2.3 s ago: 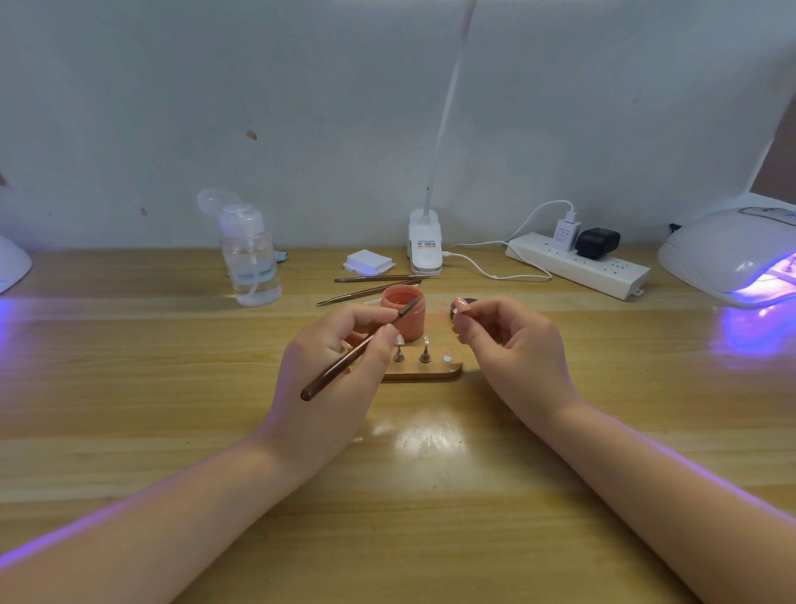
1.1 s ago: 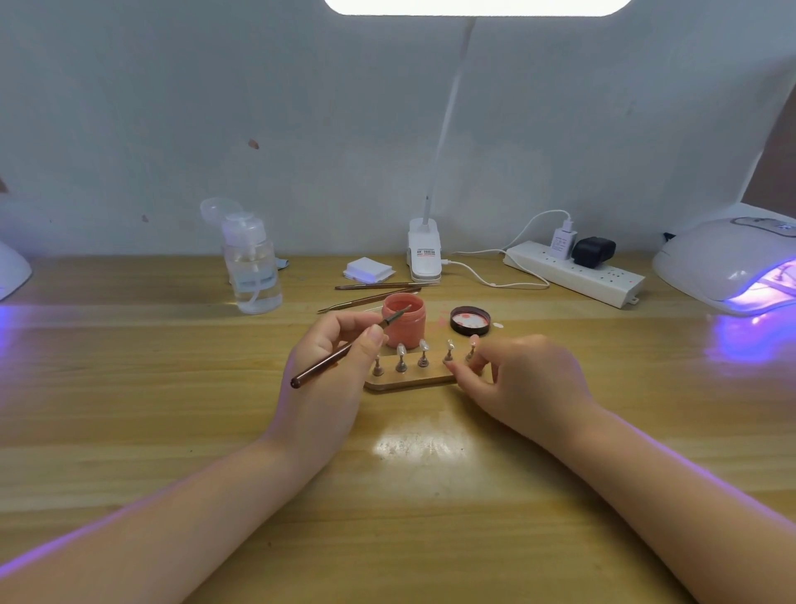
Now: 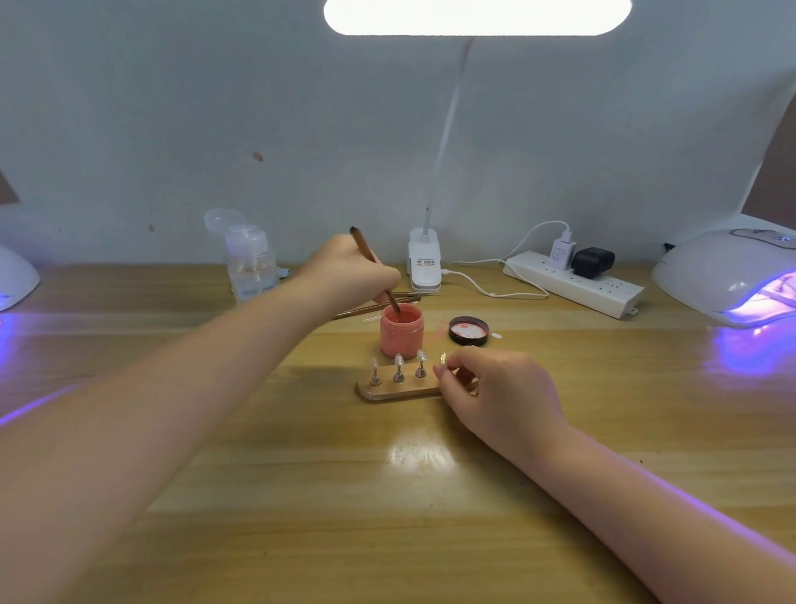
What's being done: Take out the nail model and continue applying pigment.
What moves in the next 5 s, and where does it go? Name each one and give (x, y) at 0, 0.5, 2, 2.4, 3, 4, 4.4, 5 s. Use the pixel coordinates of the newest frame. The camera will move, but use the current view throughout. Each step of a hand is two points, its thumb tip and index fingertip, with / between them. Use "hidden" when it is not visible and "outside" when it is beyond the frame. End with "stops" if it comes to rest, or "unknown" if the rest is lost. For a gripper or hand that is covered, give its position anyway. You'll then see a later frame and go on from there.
brown nail brush: (377, 270) (368, 267) (360, 398) (359, 403) (368, 384) (358, 399) (361, 380) (367, 383)
nail tip on metal holder: (443, 364) (448, 361) (431, 351) (434, 352) (434, 356) (436, 355) (432, 340) (429, 346)
left hand: (388, 280)/(392, 293) (383, 274)/(384, 278) (395, 378)/(403, 367) (390, 379)/(402, 374) (397, 371)/(408, 352) (394, 380)/(405, 373) (397, 361)/(400, 340) (396, 369)/(407, 347)
right hand: (438, 366)/(441, 371) (439, 365)/(443, 372) (440, 356)/(436, 348) (443, 353)/(438, 349) (438, 353)/(434, 347) (441, 351)/(437, 348) (442, 338)/(440, 326) (440, 344)/(435, 334)

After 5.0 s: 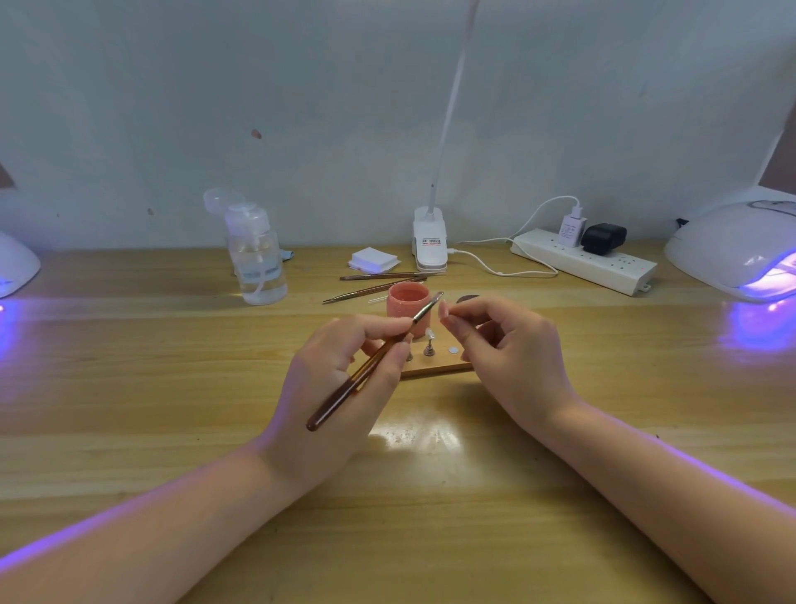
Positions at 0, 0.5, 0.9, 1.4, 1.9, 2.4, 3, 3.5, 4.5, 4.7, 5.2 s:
brown nail brush: (376, 360) (382, 366) (376, 364) (363, 372) (354, 353) (363, 364) (360, 380) (360, 362) (372, 242) (397, 248) (343, 249)
left hand: (406, 345)/(417, 322) (413, 356)/(426, 330) (409, 352)/(417, 334) (397, 351)/(410, 346) (384, 339)/(396, 325) (401, 346)/(408, 329) (399, 358)/(410, 351) (396, 342)/(405, 333) (385, 249)/(393, 263) (407, 259)/(404, 267) (354, 254)/(356, 259)

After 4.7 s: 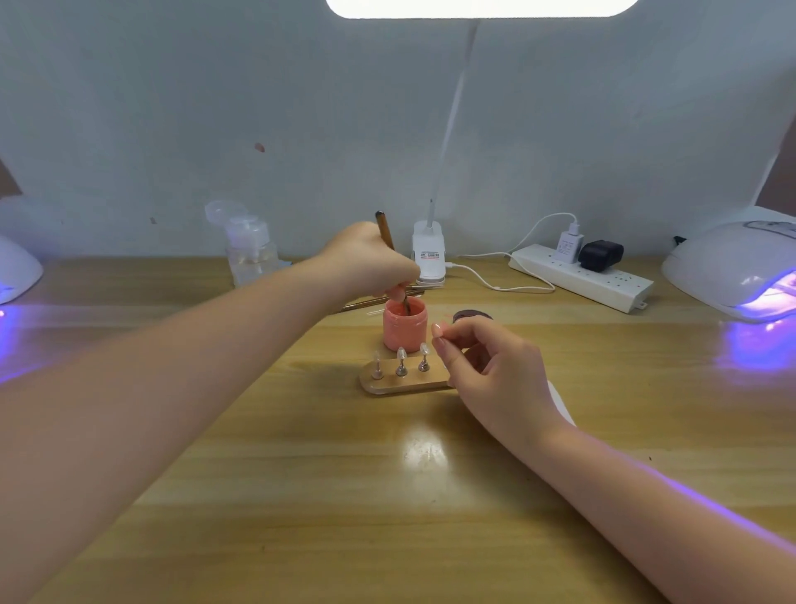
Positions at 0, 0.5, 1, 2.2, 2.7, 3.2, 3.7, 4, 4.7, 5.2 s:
brown nail brush: (394, 263) (341, 263) (321, 285) (353, 383) (364, 377) (353, 392) (359, 377) (358, 376) (352, 369) (348, 270)
left hand: (403, 274)/(401, 282) (351, 268)/(353, 273) (340, 277)/(356, 278) (389, 358)/(404, 349) (396, 361)/(410, 348) (386, 371)/(404, 369) (395, 360)/(407, 348) (394, 362)/(407, 351) (388, 354)/(403, 343) (367, 268)/(376, 279)

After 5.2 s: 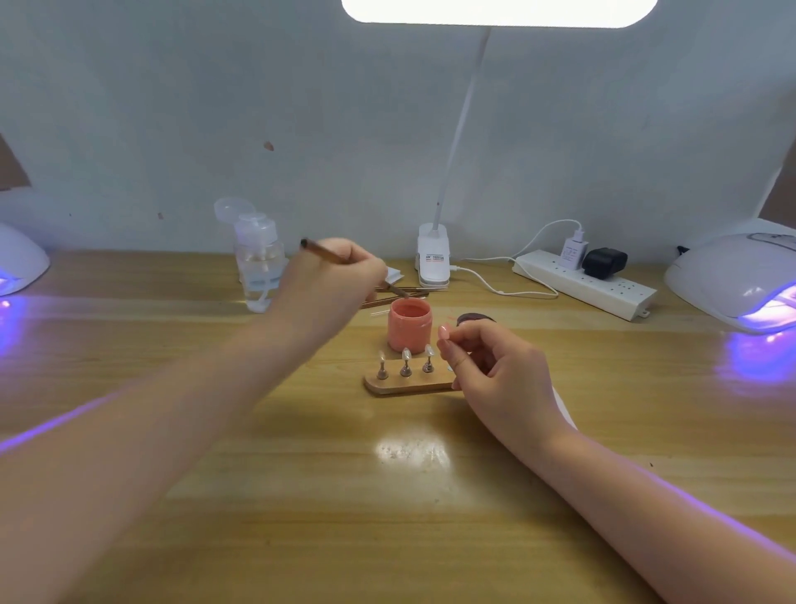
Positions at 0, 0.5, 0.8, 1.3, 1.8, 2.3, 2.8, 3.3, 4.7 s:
brown nail brush: (356, 270) (392, 271) (345, 271) (323, 288) (375, 359) (369, 366) (361, 382) (368, 368) (368, 365)
left hand: (374, 269)/(383, 280) (399, 280)/(400, 286) (357, 276)/(359, 280) (337, 289)/(341, 289) (404, 346)/(423, 329) (403, 352)/(416, 339) (398, 363)/(411, 360) (404, 356)/(414, 346) (400, 352)/(411, 343)

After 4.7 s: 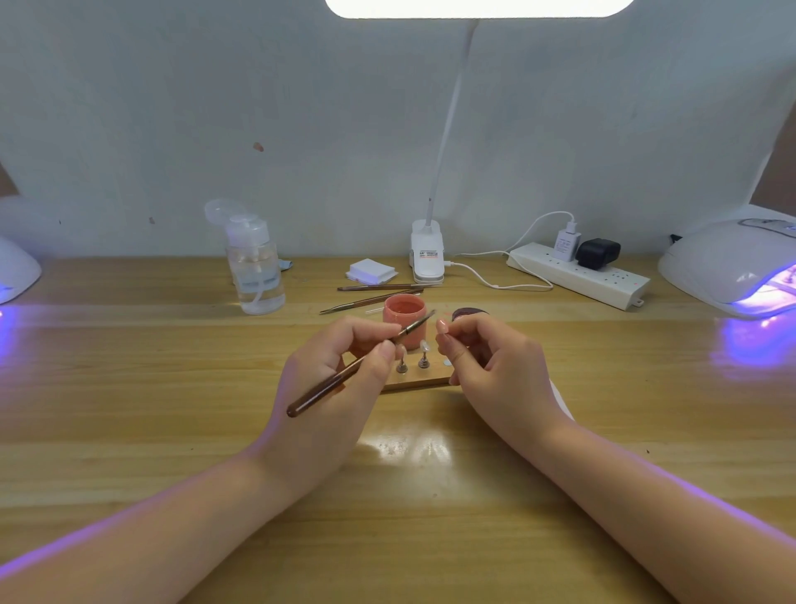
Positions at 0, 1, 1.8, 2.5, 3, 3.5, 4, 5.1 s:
brown nail brush: (362, 362) (334, 353) (340, 358) (348, 363) (351, 362) (347, 360) (341, 334) (368, 263)
wooden nail stand base: (423, 375) (423, 374) (432, 375) (437, 375) (440, 373) stops
nail tip on metal holder: (443, 330) (446, 355) (455, 345) (464, 336) stops
nail tip on metal holder: (423, 356) (423, 356) (423, 356) (439, 356) (442, 355) (444, 365) (442, 355) (449, 346)
left hand: (394, 348)/(405, 339) (363, 336)/(378, 334) (368, 348)/(386, 342) (379, 351)/(397, 344) (381, 351)/(401, 345) (374, 349)/(392, 342) (363, 319)/(380, 318) (378, 265)/(379, 274)
right hand: (442, 338)/(439, 334) (446, 349)/(450, 362) (449, 368)/(439, 363) (438, 353)/(446, 368) (440, 349)/(443, 359) (444, 364)/(446, 367) (448, 363)/(445, 363) (446, 358)/(443, 357)

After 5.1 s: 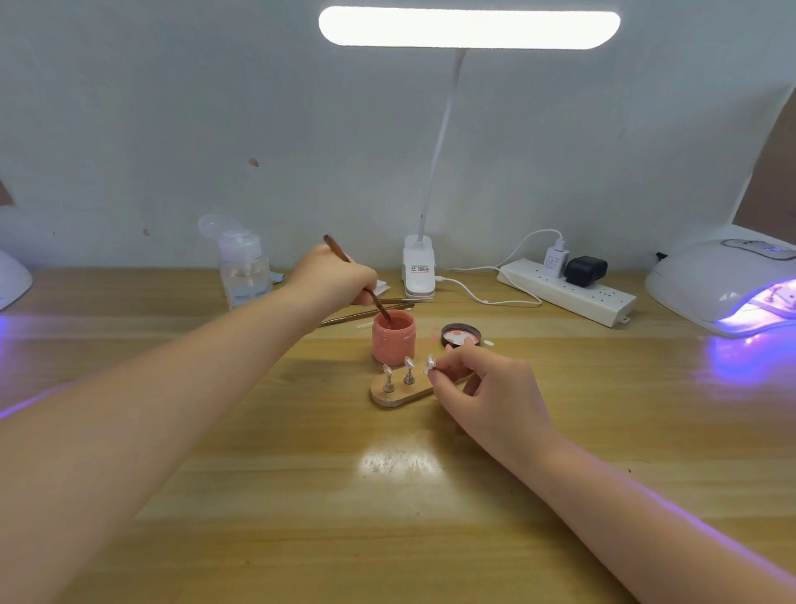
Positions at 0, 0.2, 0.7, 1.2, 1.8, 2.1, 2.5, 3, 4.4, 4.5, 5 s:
brown nail brush: (358, 279) (330, 281) (310, 300) (304, 311) (358, 392) (354, 406) (354, 406) (354, 398) (353, 404) (356, 393) (350, 397)
left hand: (368, 281)/(370, 290) (341, 284)/(344, 288) (322, 303)/(326, 304) (319, 308)/(324, 311) (385, 375)/(401, 363) (386, 385)/(398, 384) (388, 384)/(399, 385) (388, 379)/(401, 374) (386, 385)/(401, 383) (392, 376)/(402, 369) (387, 379)/(397, 377)

